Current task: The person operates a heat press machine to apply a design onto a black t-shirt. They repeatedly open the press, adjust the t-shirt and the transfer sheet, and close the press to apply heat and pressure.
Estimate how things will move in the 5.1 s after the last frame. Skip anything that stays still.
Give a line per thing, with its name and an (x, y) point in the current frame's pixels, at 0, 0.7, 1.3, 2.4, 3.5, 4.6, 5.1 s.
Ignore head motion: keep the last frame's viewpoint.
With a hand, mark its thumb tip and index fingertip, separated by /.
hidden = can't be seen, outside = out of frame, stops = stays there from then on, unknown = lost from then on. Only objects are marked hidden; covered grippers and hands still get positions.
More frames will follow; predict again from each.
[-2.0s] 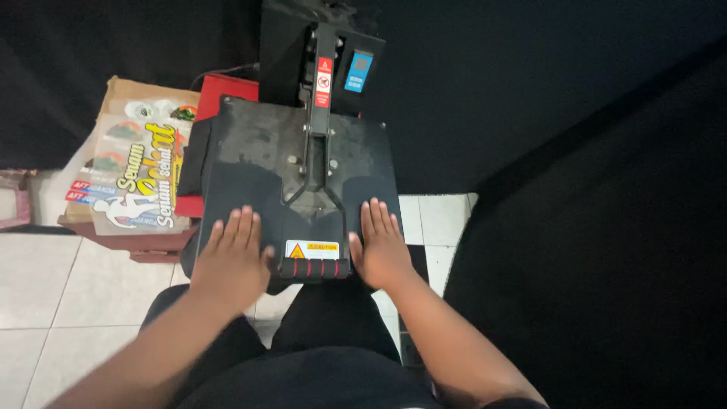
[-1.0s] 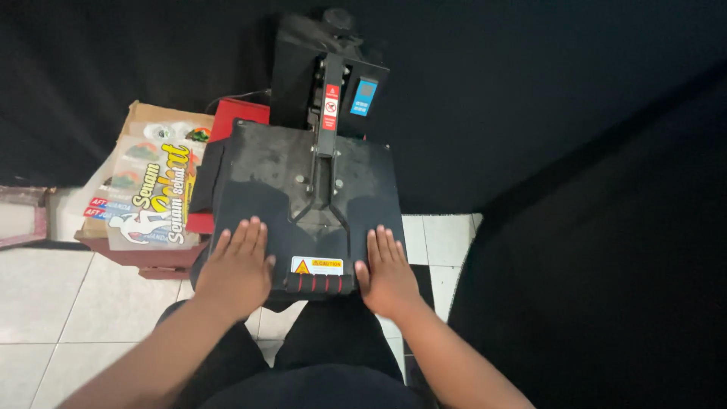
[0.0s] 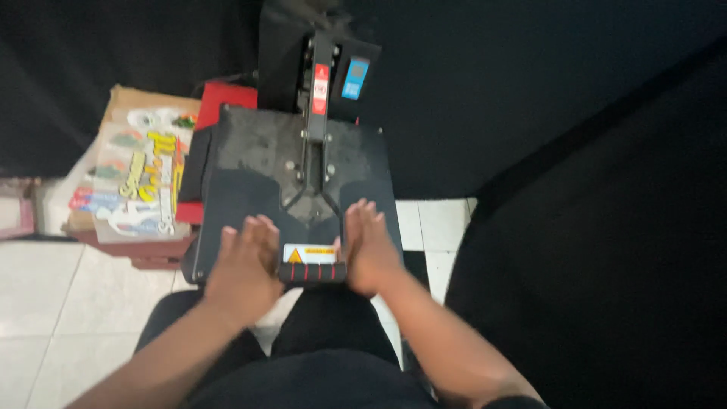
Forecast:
left hand: (279, 280)/(271, 225) (262, 252)/(248, 219) (263, 242)/(250, 204) (270, 209)/(255, 184) (263, 227)/(251, 196) (214, 261)/(229, 249) (209, 259)/(226, 249)
right hand: (341, 245)/(353, 209) (349, 254)/(361, 221) (350, 239)/(361, 210) (365, 234)/(337, 214) (322, 274)/(324, 262) (404, 262)/(399, 257) (409, 258)/(395, 252)

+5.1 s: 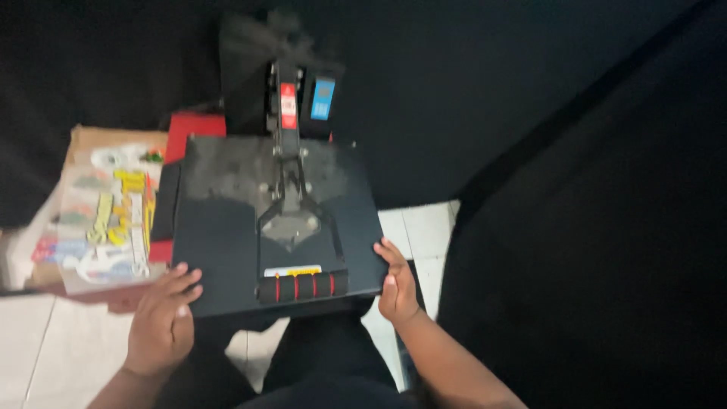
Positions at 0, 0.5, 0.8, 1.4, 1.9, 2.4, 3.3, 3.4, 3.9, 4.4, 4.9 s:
black heat press lid with handle: (278, 219) (292, 180) (290, 163) (272, 149) stops
black t-shirt with transfer sheet: (166, 202) (166, 202) (166, 202) (267, 256) stops
left hand: (182, 302)/(200, 289) (133, 200)/(166, 199) (131, 157)/(163, 156) (207, 297)/(211, 268) (208, 301)/(202, 271) (207, 305)/(201, 270) (196, 300)/(195, 268) stops
right hand: (390, 277)/(377, 272) (436, 192)/(409, 181) (435, 160)/(414, 163) (351, 267)/(343, 249) (342, 269)/(339, 246) (345, 269)/(341, 249) (352, 288)/(354, 258) (351, 281)/(355, 255) (346, 261)/(350, 236) (330, 214)/(333, 196) (341, 227)/(344, 204)

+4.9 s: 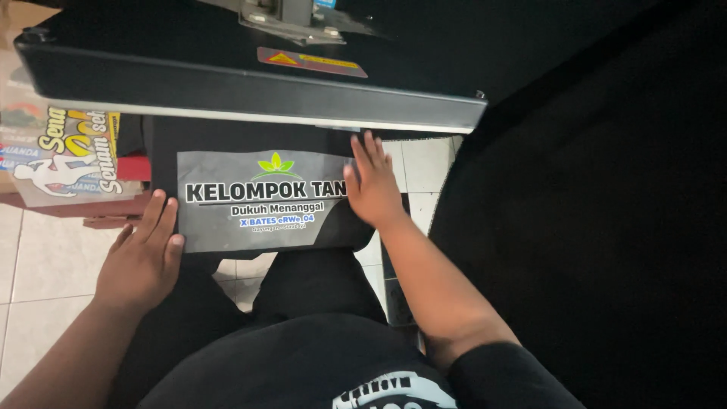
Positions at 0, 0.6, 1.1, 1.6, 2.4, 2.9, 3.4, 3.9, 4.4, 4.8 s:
black t-shirt with transfer sheet: (261, 189) (261, 190) (261, 190) (258, 184) (259, 178) (251, 181) (264, 176) stops
left hand: (177, 238)/(173, 202) (91, 198)/(99, 177) (90, 32)/(95, 48) (108, 211)/(128, 204) (95, 192)/(109, 200) (101, 210)/(101, 203) (121, 224)/(103, 199) (195, 243)/(194, 204) (196, 236)/(194, 200) (196, 237)/(189, 199)
right hand: (348, 168)/(353, 140) (449, 147)/(439, 144) (473, 74)/(452, 77) (382, 194)/(370, 200) (398, 191)/(394, 197) (393, 217)/(394, 210) (402, 206)/(403, 199) (335, 225)/(330, 196) (326, 226)/(329, 192) (323, 226)/(333, 188)

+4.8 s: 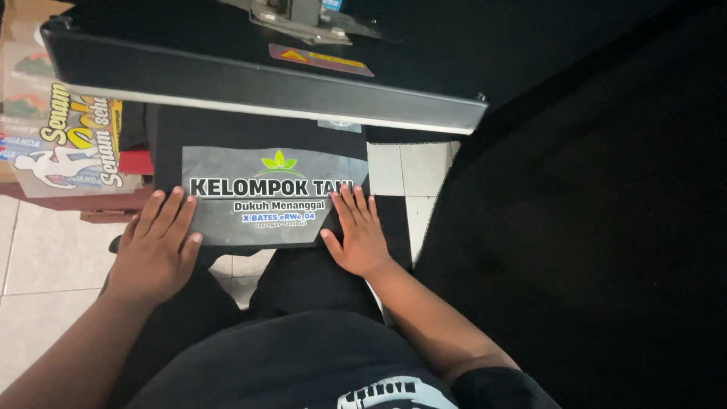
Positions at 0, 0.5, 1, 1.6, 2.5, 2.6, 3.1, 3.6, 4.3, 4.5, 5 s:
black heat press lid with handle: (278, 57) (278, 57) (278, 57) (278, 57) (278, 119) (273, 129) (273, 142) (272, 165) (269, 136) (266, 140) (264, 143)
black t-shirt with transfer sheet: (264, 182) (264, 182) (267, 182) (136, 99) stops
left hand: (197, 238)/(192, 201) (198, 235)/(193, 199) (195, 233)/(187, 196) (103, 180)/(115, 169) (159, 137)/(101, 161) (167, 170)/(113, 186) (181, 215)/(134, 208) (193, 209)/(164, 156) (250, 183)/(224, 139) (247, 189)/(213, 130) (249, 191)/(231, 144)
right hand: (324, 230)/(335, 194) (324, 231)/(338, 193) (336, 240)/(350, 203) (427, 185)/(417, 183) (421, 162)/(424, 175) (409, 185)/(416, 198) (386, 214)/(390, 218) (371, 210)/(384, 179) (330, 185)/(344, 148) (333, 189)/(358, 145) (321, 190)/(331, 153)

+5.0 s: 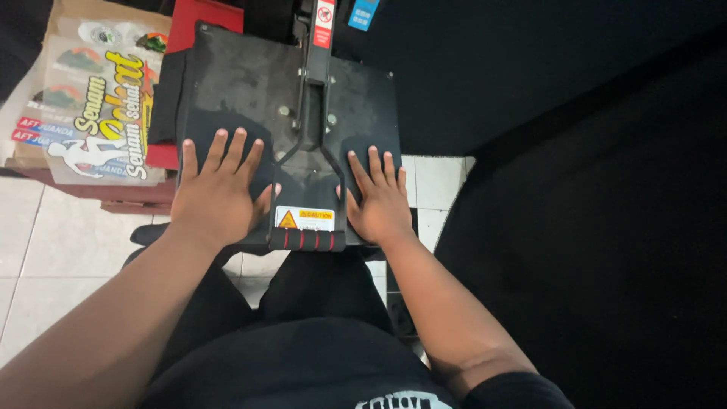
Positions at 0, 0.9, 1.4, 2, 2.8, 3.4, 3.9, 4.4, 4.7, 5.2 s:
left hand: (273, 184)/(259, 139) (274, 183)/(258, 140) (279, 184)/(243, 124) (276, 185)/(253, 142) (277, 185)/(253, 139) (279, 186)/(248, 126) (276, 183)/(255, 140) (280, 184)/(251, 125) (279, 185)/(256, 133) (275, 183)/(252, 136)
right hand: (341, 188)/(351, 154) (344, 189)/(352, 153) (350, 189)/(372, 145) (344, 191)/(351, 156) (343, 192)/(350, 155) (350, 190)/(365, 150) (346, 190)/(353, 154) (348, 186)/(366, 148) (345, 187)/(356, 151) (345, 189)/(353, 151)

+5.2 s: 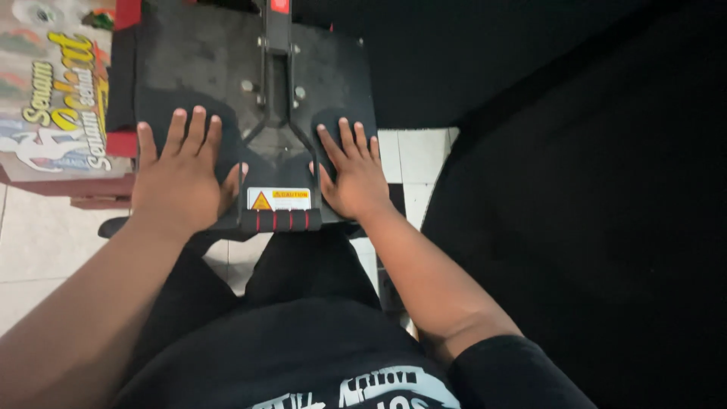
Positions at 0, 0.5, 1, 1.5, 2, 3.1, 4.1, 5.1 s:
black heat press lid with handle: (259, 111) (257, 120) (263, 122) (260, 124) (264, 129) (263, 125) (269, 135) (271, 134)
left hand: (241, 164)/(211, 116) (239, 168)/(211, 117) (239, 154)/(213, 108) (234, 215)/(206, 170) (235, 167)/(210, 126) (238, 196)/(214, 150) (294, 248)/(283, 217) (320, 238)/(299, 224)
right hand: (317, 166)/(323, 126) (320, 168)/(323, 130) (332, 210)/(343, 173) (320, 162)/(333, 124) (329, 217)/(342, 177) (329, 217)/(336, 177) (348, 196)/(344, 161) (329, 175)/(338, 137)

